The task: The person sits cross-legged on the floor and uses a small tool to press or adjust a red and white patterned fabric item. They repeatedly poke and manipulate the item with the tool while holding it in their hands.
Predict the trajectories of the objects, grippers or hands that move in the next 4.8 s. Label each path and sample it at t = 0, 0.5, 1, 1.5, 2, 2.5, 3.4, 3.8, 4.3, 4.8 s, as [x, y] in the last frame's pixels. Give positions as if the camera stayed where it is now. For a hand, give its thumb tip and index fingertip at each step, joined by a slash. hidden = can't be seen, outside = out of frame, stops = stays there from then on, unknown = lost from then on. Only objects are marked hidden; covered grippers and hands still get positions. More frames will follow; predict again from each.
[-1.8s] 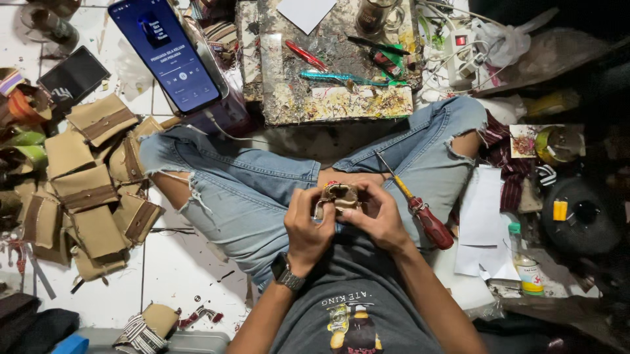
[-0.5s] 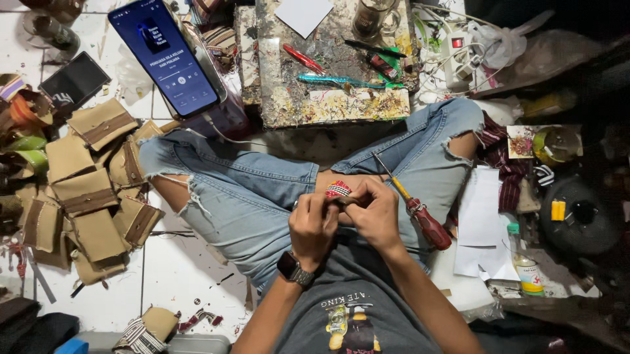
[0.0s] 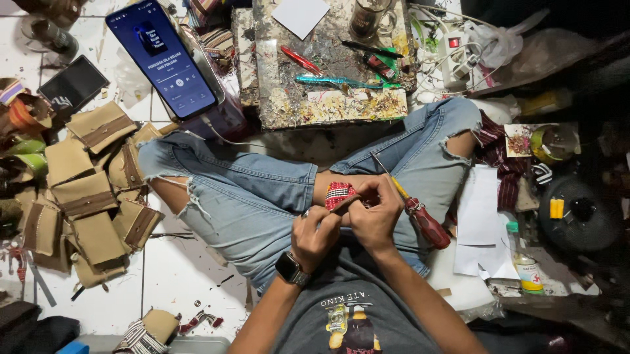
red and white patterned fabric pouch: [341, 196] [339, 194] [338, 197] [339, 200] [338, 201] [348, 198] [333, 198] [333, 202] [332, 209] [341, 212]
left hand: [340, 216]/[339, 220] [337, 207]/[336, 198] [330, 205]/[331, 208] [325, 207]/[329, 187] [327, 213]/[326, 198] [347, 216]/[336, 197] [321, 207]/[334, 170] [321, 196]/[327, 196] [343, 212]/[327, 202] [345, 219]/[347, 195]
right hand: [354, 191]/[359, 195] [344, 191]/[356, 199] [347, 196]/[361, 207] [351, 198]/[358, 213] [344, 196]/[353, 195] [356, 182]/[364, 194] [331, 212]/[334, 199] [352, 205]/[342, 201] [334, 226]/[344, 214] [350, 204]/[354, 203]

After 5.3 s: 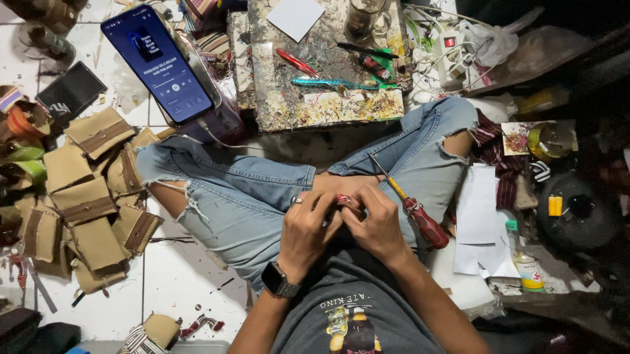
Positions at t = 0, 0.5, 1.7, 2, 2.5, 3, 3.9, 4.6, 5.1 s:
red and white patterned fabric pouch: [344, 205] [337, 206] [335, 195] [339, 195] [338, 200] [346, 207] [337, 207] [327, 201] [345, 202]
left hand: [336, 208]/[337, 197] [323, 201]/[324, 193] [320, 193]/[316, 187] [335, 205]/[321, 192] [333, 209]/[327, 198] [336, 211]/[329, 203] [327, 196]/[318, 196] [316, 207]/[319, 192] [334, 215]/[330, 213]
right hand: [348, 204]/[357, 207] [335, 213]/[341, 209] [348, 197]/[352, 191] [351, 192]/[357, 192] [345, 200]/[351, 198] [343, 203]/[340, 192] [337, 206]/[337, 194] [342, 201]/[345, 192] [366, 191]/[362, 190]

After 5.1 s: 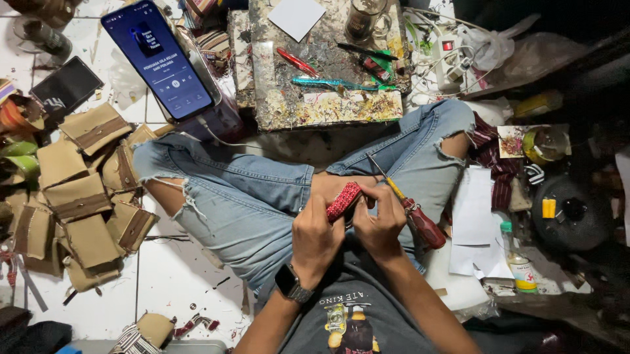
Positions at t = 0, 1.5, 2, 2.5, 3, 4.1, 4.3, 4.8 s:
red and white patterned fabric pouch: [344, 201] [355, 198] [350, 196] [330, 187] [334, 188] [352, 188] [363, 187] [344, 191]
left hand: [333, 214]/[329, 211] [345, 214]/[341, 214] [342, 209]/[338, 209] [320, 204]/[314, 187] [328, 195]/[320, 183] [342, 208]/[332, 203] [357, 207]/[344, 205] [322, 192]/[327, 184]
right hand: [365, 190]/[361, 189] [364, 185]/[368, 188] [359, 180]/[365, 184] [346, 194]/[366, 166] [324, 207]/[361, 162] [370, 184]/[374, 177] [370, 175]/[382, 177] [349, 191]/[352, 176]

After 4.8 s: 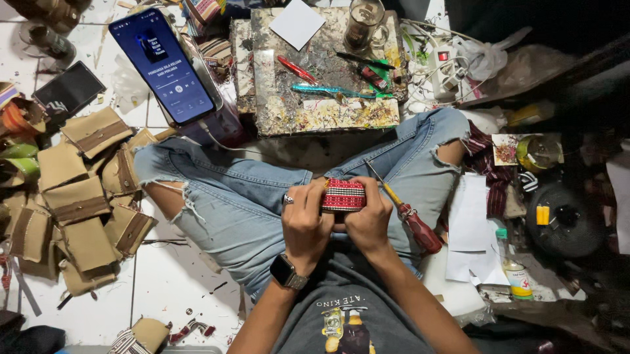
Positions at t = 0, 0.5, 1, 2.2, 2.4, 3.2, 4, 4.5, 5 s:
red and white patterned fabric pouch: [343, 196] [337, 198] [335, 197] [335, 200] [334, 196] [342, 204] [354, 202] [330, 194] [324, 199]
left hand: [320, 196]/[326, 188] [316, 196]/[322, 181] [314, 199]/[323, 182] [317, 206]/[318, 193] [314, 204]/[315, 189] [333, 209]/[330, 195] [344, 224]/[344, 199] [333, 219]/[317, 171] [310, 183]/[315, 195]
right hand: [347, 196]/[350, 181] [341, 205]/[350, 198] [337, 200]/[340, 187] [349, 207]/[340, 188] [349, 204]/[341, 186] [348, 186]/[349, 183] [358, 186]/[362, 185] [342, 207]/[359, 161] [375, 194]/[386, 161]

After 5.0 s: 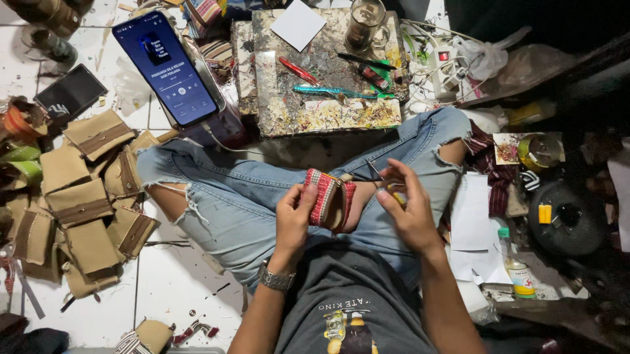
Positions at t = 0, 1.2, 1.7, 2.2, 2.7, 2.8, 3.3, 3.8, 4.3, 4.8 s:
red and white patterned fabric pouch: [328, 200] [320, 193] [340, 206] [343, 213] [344, 211] [344, 211] [356, 214] [345, 215] [354, 219] [342, 216]
screwdriver with red and yellow handle: [404, 206] [373, 246] [373, 239] [376, 241] [375, 241] [374, 241] [364, 250] [373, 242] [364, 252] [374, 238]
left hand: [314, 184]/[319, 195] [294, 181]/[312, 169] [317, 194]/[332, 189] [323, 202]/[339, 196] [322, 199]/[336, 196] [321, 201]/[338, 198] [338, 202]/[348, 194] [324, 201]/[341, 199] [331, 211]/[336, 224] [320, 199]/[337, 199]
right hand: [380, 194]/[389, 161] [372, 246]/[360, 250] [369, 240]/[362, 237] [371, 240]/[369, 244] [370, 240]/[368, 244] [370, 241]/[366, 244] [362, 241]/[357, 262] [369, 240]/[368, 251] [362, 242]/[361, 266] [369, 237]/[369, 241]

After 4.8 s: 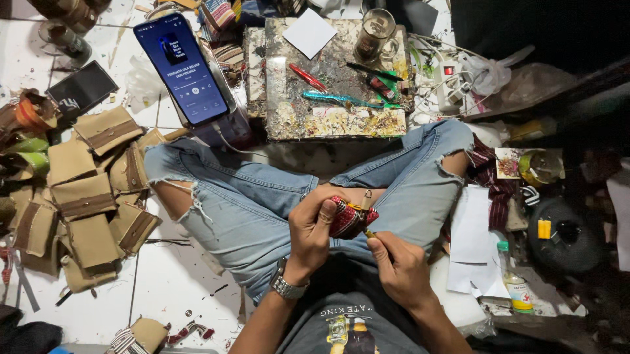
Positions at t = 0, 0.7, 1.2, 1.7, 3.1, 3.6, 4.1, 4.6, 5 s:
red and white patterned fabric pouch: [350, 218] [357, 222] [351, 220] [351, 220] [351, 222] [352, 220] [347, 214] [324, 197] [345, 193]
screwdriver with red and yellow handle: [378, 244] [367, 258] [374, 247] [379, 247] [377, 245] [382, 242] [376, 236] [381, 239] [384, 231]
left hand: [330, 201]/[345, 202] [336, 209]/[342, 220] [329, 203]/[343, 201] [328, 202]/[341, 199] [332, 202]/[347, 203] [335, 201]/[349, 201] [327, 195]/[339, 192] [297, 189]/[305, 184] [313, 203]/[309, 195]
right hand: [373, 242]/[373, 246] [362, 246]/[362, 272] [370, 244]/[377, 263] [375, 245]/[376, 256] [372, 243]/[374, 254] [379, 241]/[380, 247] [371, 231]/[373, 243] [375, 236]/[378, 245] [381, 225]/[377, 241]

